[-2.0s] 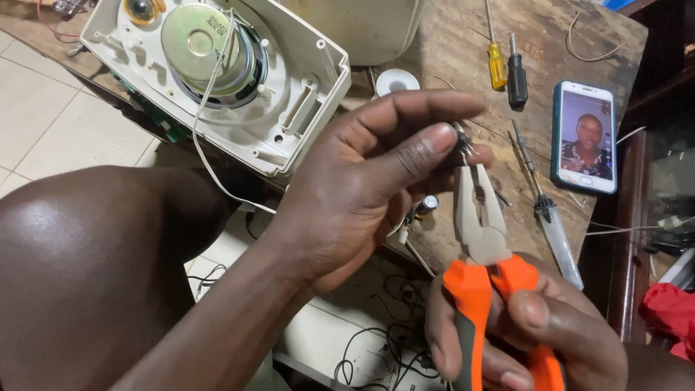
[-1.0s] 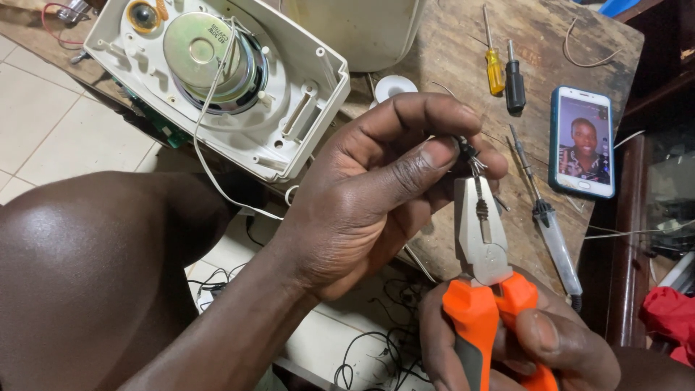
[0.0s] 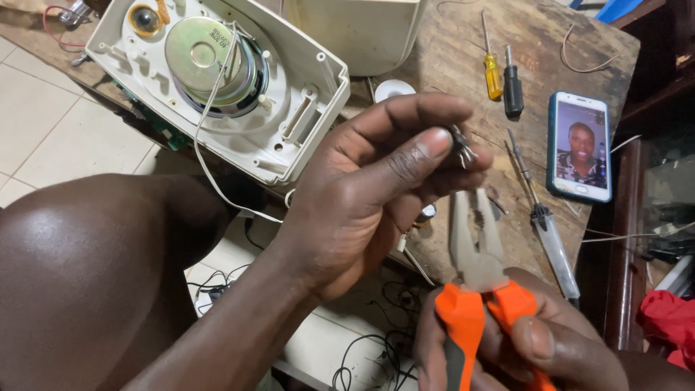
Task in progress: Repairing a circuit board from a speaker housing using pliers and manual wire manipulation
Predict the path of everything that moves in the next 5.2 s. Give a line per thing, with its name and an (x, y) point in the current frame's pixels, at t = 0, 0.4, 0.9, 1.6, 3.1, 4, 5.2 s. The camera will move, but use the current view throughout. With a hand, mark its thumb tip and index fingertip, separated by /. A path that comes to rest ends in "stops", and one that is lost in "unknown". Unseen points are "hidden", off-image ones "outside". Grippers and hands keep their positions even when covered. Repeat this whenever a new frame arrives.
orange-handled pliers: (484, 290) (484, 250) (486, 261) (481, 259) (466, 246) (465, 240) (473, 244)
small black chip with metal pins: (458, 142) (455, 138) (460, 153) (460, 157) (460, 145) stops
left hand: (441, 146)/(464, 112) (442, 142)/(455, 115) (448, 147)/(472, 133) (451, 151)/(473, 138) (454, 150)/(473, 123) (450, 152)/(462, 123) (457, 150)/(464, 125)
right hand: (517, 325)/(428, 383) (486, 308)/(473, 326) (487, 298)/(434, 335) (477, 291)/(434, 332) (442, 270)/(431, 309) (450, 263)/(420, 288) (461, 264)/(431, 294)

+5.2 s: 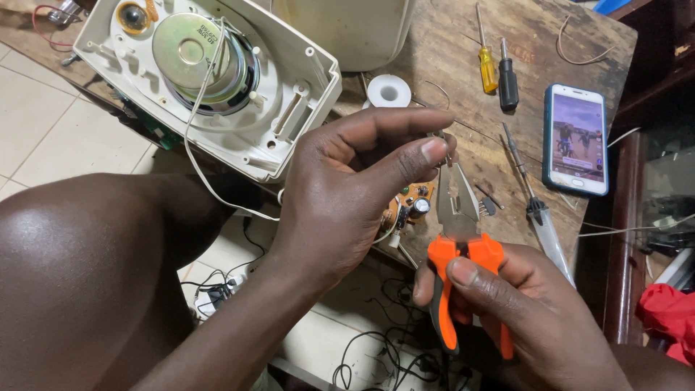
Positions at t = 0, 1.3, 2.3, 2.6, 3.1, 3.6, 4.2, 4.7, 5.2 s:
orange-handled pliers: (463, 241) (462, 243) (469, 251) (471, 255) (473, 259) (475, 259) (466, 256) (466, 249) (459, 249)
small black chip with metal pins: (444, 142) (447, 147) (456, 155) (454, 150) (455, 150) (458, 151) (455, 148) stops
left hand: (441, 146)/(449, 120) (450, 153)/(459, 131) (453, 159)/(464, 134) (453, 157)/(462, 129) (454, 155)/(463, 126) (455, 157)/(469, 129) (454, 162)/(473, 136) (453, 153)/(460, 125) (455, 154)/(461, 122)
right hand: (451, 262)/(422, 292) (448, 260)/(427, 305) (458, 268)/(430, 324) (463, 275)/(433, 325) (472, 277)/(440, 339) (473, 277)/(440, 336) (459, 274)/(429, 322) (449, 263)/(439, 318) (423, 269)/(427, 315)

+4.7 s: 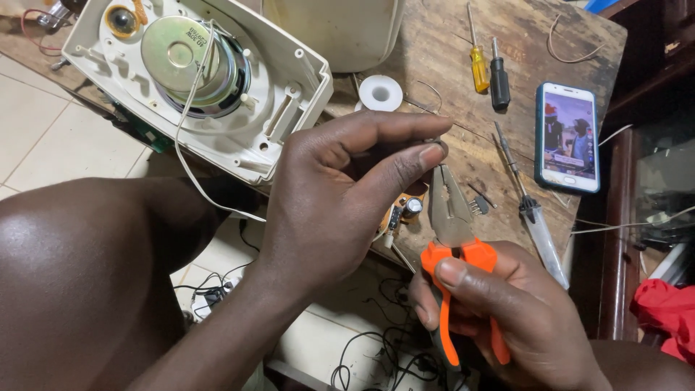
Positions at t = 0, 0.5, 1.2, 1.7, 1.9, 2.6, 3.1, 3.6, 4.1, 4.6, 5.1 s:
orange-handled pliers: (456, 247) (449, 247) (445, 242) (440, 243) (444, 242) (445, 235) (461, 240) (452, 244) (455, 249) (454, 251) (442, 241)
small black chip with metal pins: (438, 143) (438, 142) (436, 137) (435, 136) (436, 136) (421, 126) (422, 129) (431, 134) (434, 137) (434, 137) (428, 132)
left hand: (438, 151)/(446, 124) (440, 152)/(447, 120) (438, 146)/(445, 113) (436, 146)/(445, 111) (437, 146)/(446, 111) (424, 134)/(428, 102) (420, 134)/(425, 101) (429, 140)/(436, 109) (432, 148)/(444, 114) (433, 147)/(444, 116) (425, 139)/(437, 106)
right hand: (439, 262)/(430, 316) (414, 267)/(418, 313) (415, 288)/(417, 304) (397, 262)/(413, 304) (398, 260)/(422, 304) (464, 314)/(407, 277) (462, 275)/(427, 293) (454, 277)/(414, 296) (455, 279)/(422, 317) (455, 282)/(416, 325) (451, 260)/(402, 313)

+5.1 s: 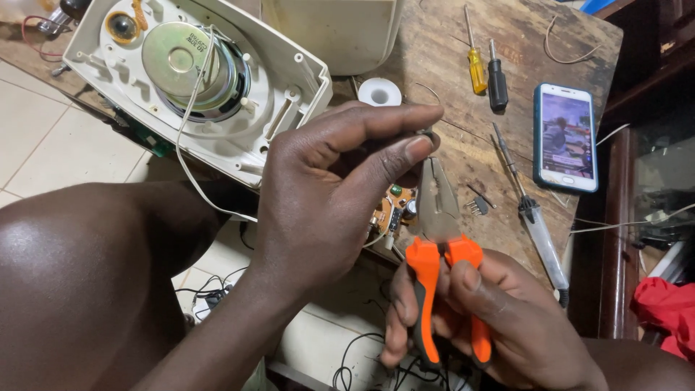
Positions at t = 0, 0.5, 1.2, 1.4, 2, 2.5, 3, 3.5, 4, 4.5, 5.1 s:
orange-handled pliers: (442, 242) (434, 230) (443, 230) (445, 231) (448, 234) (427, 232) (423, 228) (445, 237) (457, 239) (474, 246) (473, 248)
small black chip with metal pins: (427, 135) (415, 125) (418, 128) (420, 127) (434, 133) (415, 122) (415, 118) (422, 125) (420, 124) (434, 138) (442, 150)
left hand: (424, 141)/(435, 110) (417, 132)/(420, 100) (419, 133)/(422, 101) (414, 133)/(423, 99) (429, 148)/(440, 100) (412, 137)/(421, 90) (411, 135)/(417, 86) (416, 141)/(422, 95) (412, 140)/(420, 93) (421, 151)/(442, 115) (424, 144)/(426, 153)
right hand: (451, 261)/(403, 314) (436, 287)/(404, 301) (441, 281)/(406, 285) (441, 284)/(401, 278) (429, 276)/(425, 303) (391, 275)/(402, 299) (394, 273)/(376, 300) (445, 296)/(398, 287) (455, 295)/(414, 295) (470, 294)/(434, 327) (474, 294)/(439, 331)

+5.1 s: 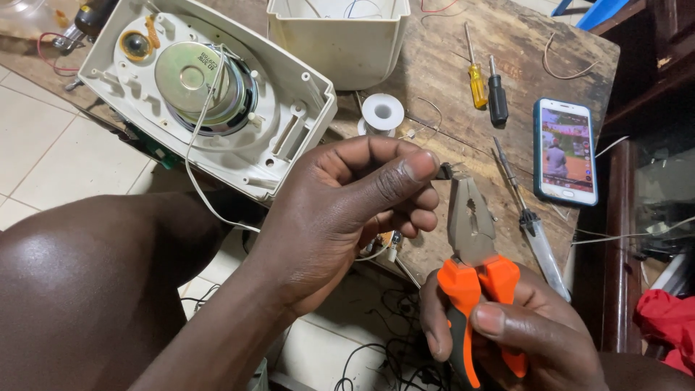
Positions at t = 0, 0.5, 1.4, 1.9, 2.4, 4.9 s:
orange-handled pliers: (476, 265) (469, 268) (457, 270) (452, 270) (445, 267) (523, 228)
small black chip with metal pins: (445, 171) (439, 173) (430, 179) (427, 184) (423, 182) (512, 136)
left hand: (428, 165)/(430, 172) (427, 164)/(424, 168) (417, 157)/(442, 164) (424, 161)/(448, 147) (424, 160)/(442, 151) unknown
right hand: (476, 311)/(443, 346) (468, 310)/(429, 349) (457, 307)/(426, 353) (449, 306)/(425, 360) (441, 304)/(416, 350) (514, 254)/(511, 304)

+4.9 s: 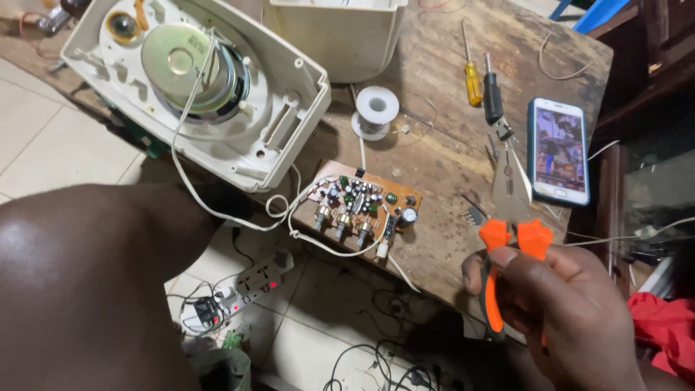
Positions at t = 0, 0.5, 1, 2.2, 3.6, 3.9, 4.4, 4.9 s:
orange-handled pliers: (513, 225) (520, 225) (521, 219) (463, 233) (457, 241) (505, 216) (460, 207) (456, 211)
small black chip with metal pins: (504, 130) (511, 134) (514, 127) (445, 128) (449, 129) (414, 97) (411, 102) (432, 118)
right hand: (503, 251)/(498, 302) (504, 246)/(478, 290) (506, 243)/(481, 289) (446, 258)/(428, 314) (460, 282)/(404, 289) (487, 241)/(476, 243) (446, 238)/(467, 232) (445, 239)/(461, 230)

